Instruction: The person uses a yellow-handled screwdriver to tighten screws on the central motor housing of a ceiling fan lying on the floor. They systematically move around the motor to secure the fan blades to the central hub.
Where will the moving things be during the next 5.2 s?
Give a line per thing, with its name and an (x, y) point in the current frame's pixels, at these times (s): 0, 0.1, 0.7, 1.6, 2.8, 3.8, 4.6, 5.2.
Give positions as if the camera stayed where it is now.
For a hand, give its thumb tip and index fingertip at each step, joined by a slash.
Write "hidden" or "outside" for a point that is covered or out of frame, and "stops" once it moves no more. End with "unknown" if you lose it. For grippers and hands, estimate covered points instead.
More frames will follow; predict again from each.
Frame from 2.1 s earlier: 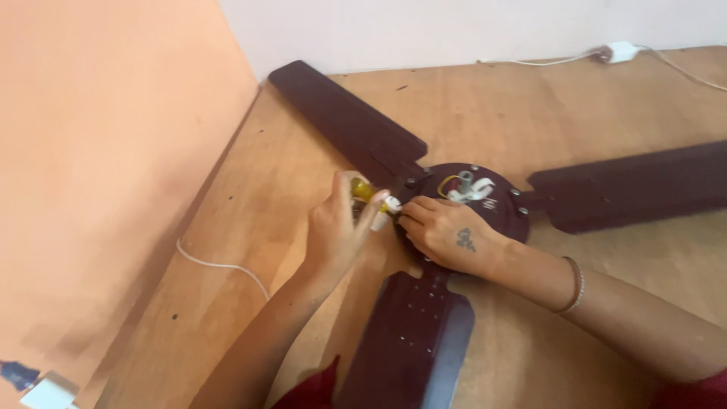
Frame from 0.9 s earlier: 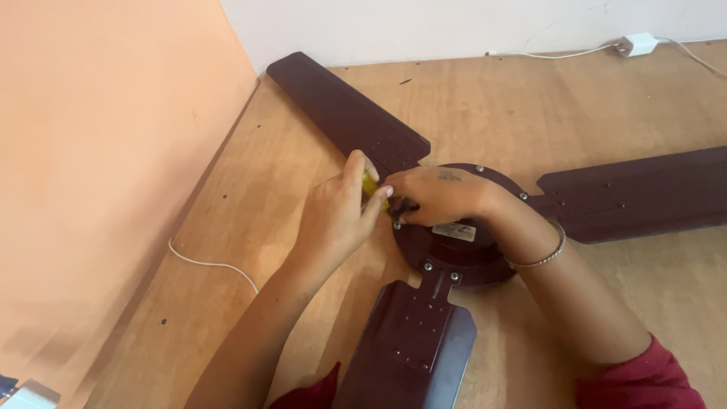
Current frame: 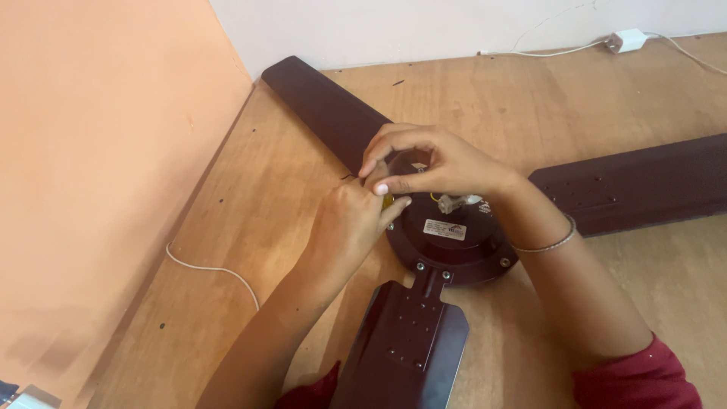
left hand: (404, 202)/(382, 176) (404, 200)/(381, 178) (407, 179)/(377, 190) (374, 195)/(377, 154) (387, 184)/(372, 170) (398, 198)/(384, 169) (393, 193)/(366, 188) (387, 188)/(375, 170)
right hand: (381, 191)/(368, 176) (386, 189)/(370, 172) (418, 222)/(385, 167) (385, 206)/(380, 158) (385, 208)/(364, 165) (386, 209)/(363, 172) (392, 203)/(365, 169) (389, 201)/(371, 168)

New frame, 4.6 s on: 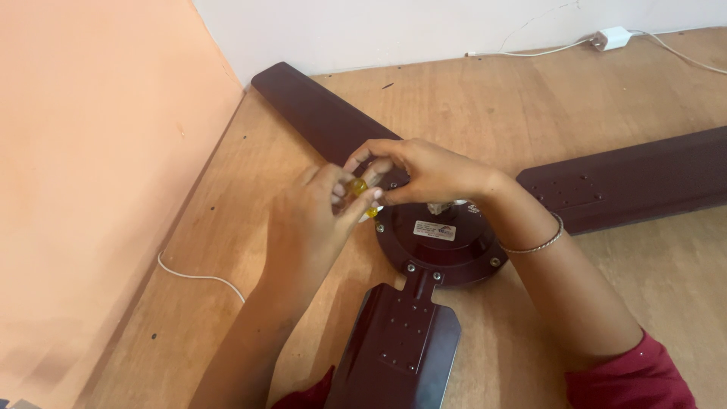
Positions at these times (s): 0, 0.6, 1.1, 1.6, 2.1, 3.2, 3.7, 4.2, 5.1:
yellow-handled screwdriver: (365, 198) (366, 196) (367, 211) (365, 203) (403, 125) (450, 130) (469, 125) (481, 121) (482, 130)
left hand: (377, 195)/(351, 191) (372, 191)/(360, 173) (366, 226)/(376, 206) (368, 206)/(364, 193) (409, 117)/(395, 110) (456, 118)/(442, 109) (492, 122)/(476, 106) (502, 127)/(494, 103) (490, 121)/(489, 110)
right hand: (377, 205)/(349, 173) (374, 203)/(356, 171) (379, 227)/(357, 195) (471, 137)/(461, 122) (466, 175)/(462, 172) (472, 169)/(459, 159) (469, 157)/(468, 141) (466, 155)/(470, 140) (462, 155)/(470, 136)

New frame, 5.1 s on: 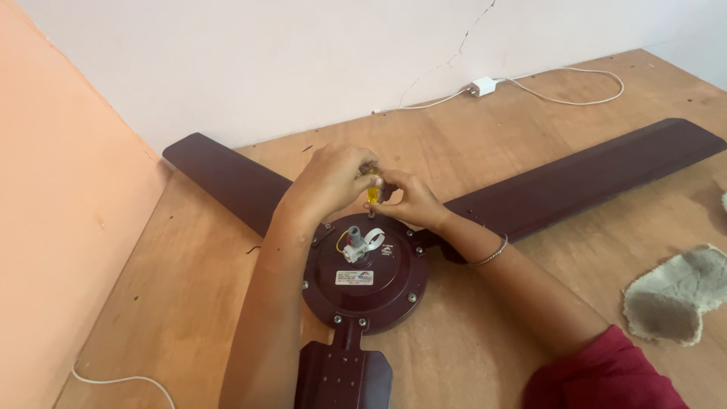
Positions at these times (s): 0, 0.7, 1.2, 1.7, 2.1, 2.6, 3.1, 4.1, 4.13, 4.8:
yellow-handled screwdriver: (373, 187) (354, 190) stops
left hand: (377, 179)/(374, 170) (350, 154)/(339, 167) (389, 159)/(364, 179) (365, 179)/(352, 174) (362, 168)/(337, 181) (372, 164)/(345, 184) (369, 178)/(356, 159) (360, 163)/(331, 177) (359, 163)/(332, 176) (368, 191)/(359, 157)
right hand: (369, 209)/(373, 191) (371, 207)/(363, 181) (369, 203)/(371, 183) (367, 206)/(363, 170) (359, 208)/(363, 171) (362, 207)/(363, 175) (369, 202)/(366, 171) (381, 204)/(359, 176) (379, 204)/(358, 176) (368, 207)/(358, 196)

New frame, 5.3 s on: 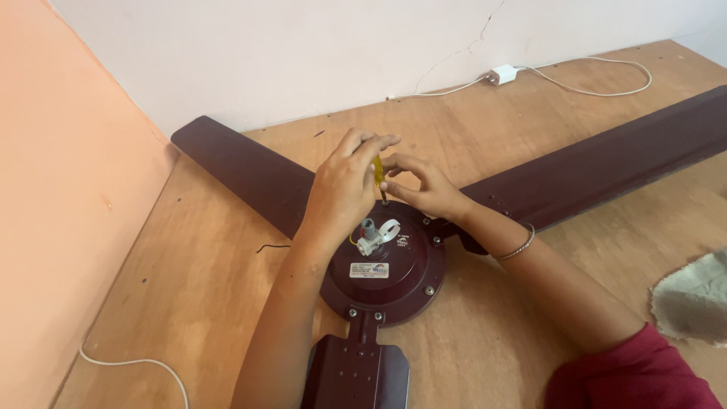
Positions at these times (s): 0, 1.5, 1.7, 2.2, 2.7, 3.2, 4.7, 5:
left hand: (376, 167)/(395, 139) (382, 160)/(377, 146) (379, 160)/(381, 141) (375, 156)/(366, 147) (383, 161)/(386, 137) (384, 154)/(367, 153) (393, 164)/(370, 151) (376, 157)/(366, 145)

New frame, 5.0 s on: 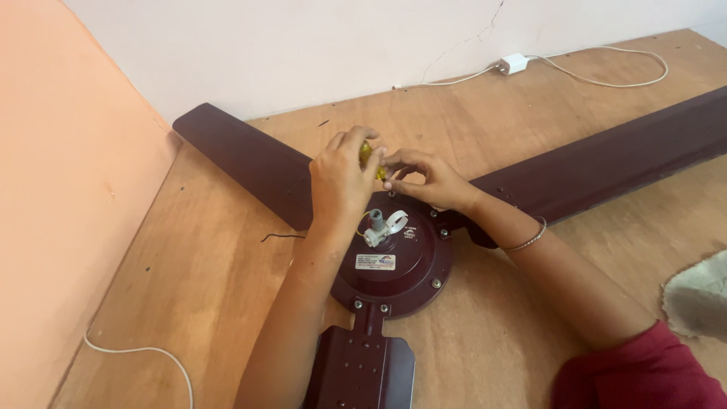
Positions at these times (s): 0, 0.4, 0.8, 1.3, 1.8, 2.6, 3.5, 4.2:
yellow-handled screwdriver: (375, 165) (380, 165) (392, 155) (417, 273) (420, 283) (416, 289) (415, 283) (414, 278)
left hand: (382, 146)/(372, 134) (382, 153)/(386, 129) (403, 160)/(391, 145) (439, 270)/(420, 255) (441, 284)/(424, 267) (437, 291)/(421, 273) (434, 287)/(419, 267) (434, 280)/(416, 264)
right hand: (389, 188)/(378, 166) (399, 178)/(390, 162) (398, 193)/(382, 178) (398, 202)/(390, 194) (396, 199)/(394, 190) (453, 239)/(431, 225) (454, 274)/(439, 252) (452, 274)/(439, 253)

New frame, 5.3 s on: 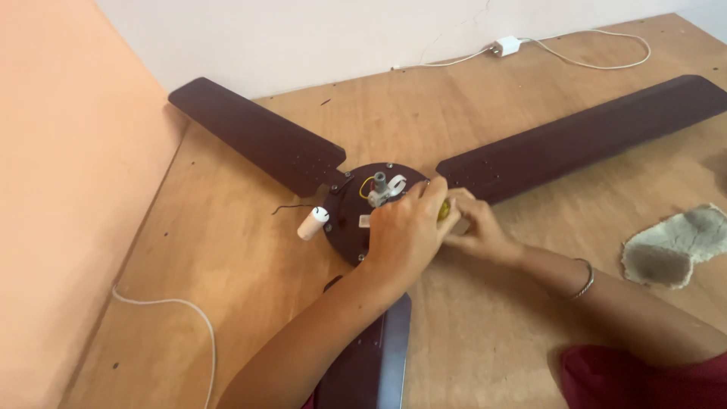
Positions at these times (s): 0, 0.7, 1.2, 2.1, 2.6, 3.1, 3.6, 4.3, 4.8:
yellow-handled screwdriver: (442, 212) (439, 235) (436, 252) (420, 254) (419, 247) (397, 245) (407, 242) (421, 237) (416, 236)
left hand: (456, 205)/(438, 196) (441, 244)/(446, 222) (460, 249)/(434, 230) (417, 262)/(426, 245) (433, 240)/(412, 235) (409, 281)/(424, 238) (419, 248)/(414, 224) (412, 244)/(421, 209) (435, 236)/(418, 209)
right hand: (436, 234)/(436, 213) (440, 263)/(421, 240) (428, 278)/(422, 245) (421, 271)/(420, 260) (423, 278)/(423, 254) (419, 269)/(420, 257) (436, 265)/(416, 244) (421, 263)/(417, 258) (424, 267)/(416, 254)

